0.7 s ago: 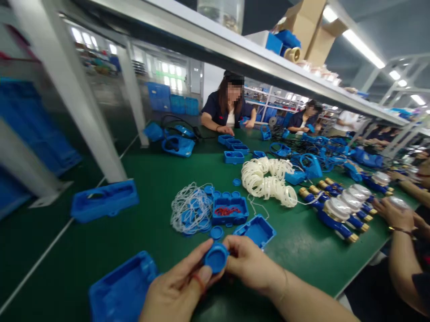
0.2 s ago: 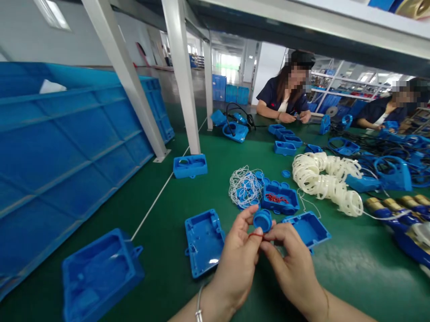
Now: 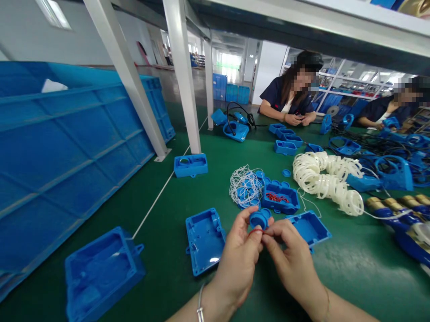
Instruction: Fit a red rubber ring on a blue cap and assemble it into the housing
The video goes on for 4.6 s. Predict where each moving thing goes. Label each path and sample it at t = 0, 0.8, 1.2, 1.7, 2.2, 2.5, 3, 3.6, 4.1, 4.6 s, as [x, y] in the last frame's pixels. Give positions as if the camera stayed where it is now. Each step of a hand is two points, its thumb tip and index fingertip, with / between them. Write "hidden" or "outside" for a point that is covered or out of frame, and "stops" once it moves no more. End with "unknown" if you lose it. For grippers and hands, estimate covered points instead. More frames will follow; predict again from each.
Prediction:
round blue cap: [259, 220] [271, 227] [270, 224] [273, 228] [277, 235] [277, 235] [273, 229] [272, 232] [281, 231] [263, 240]
red rubber ring: [256, 231] [272, 230] [277, 228] [273, 231] [278, 239] [279, 236] [274, 233] [275, 234] [284, 232] [265, 239]
blue rectangular plastic housing: [206, 241] [206, 241] [206, 241] [206, 241] [206, 241] [206, 241] [206, 241] [206, 241] [206, 241] [218, 254]
left hand: [263, 229]/[256, 209] [268, 230]/[269, 212] [267, 226]/[268, 210] [277, 239]/[272, 216] [275, 239]/[280, 227] [274, 234]/[277, 223] [272, 232]/[271, 218] [274, 245]/[268, 220] [281, 253]/[272, 218] [221, 294]/[220, 216]
right hand: [267, 240]/[266, 241] [279, 224]/[275, 217] [279, 225]/[280, 221] [278, 230]/[278, 228] [282, 228]/[283, 231] [283, 226]/[284, 229] [279, 236]/[277, 224] [279, 246]/[277, 227] [286, 242]/[279, 216] [269, 249]/[262, 225]

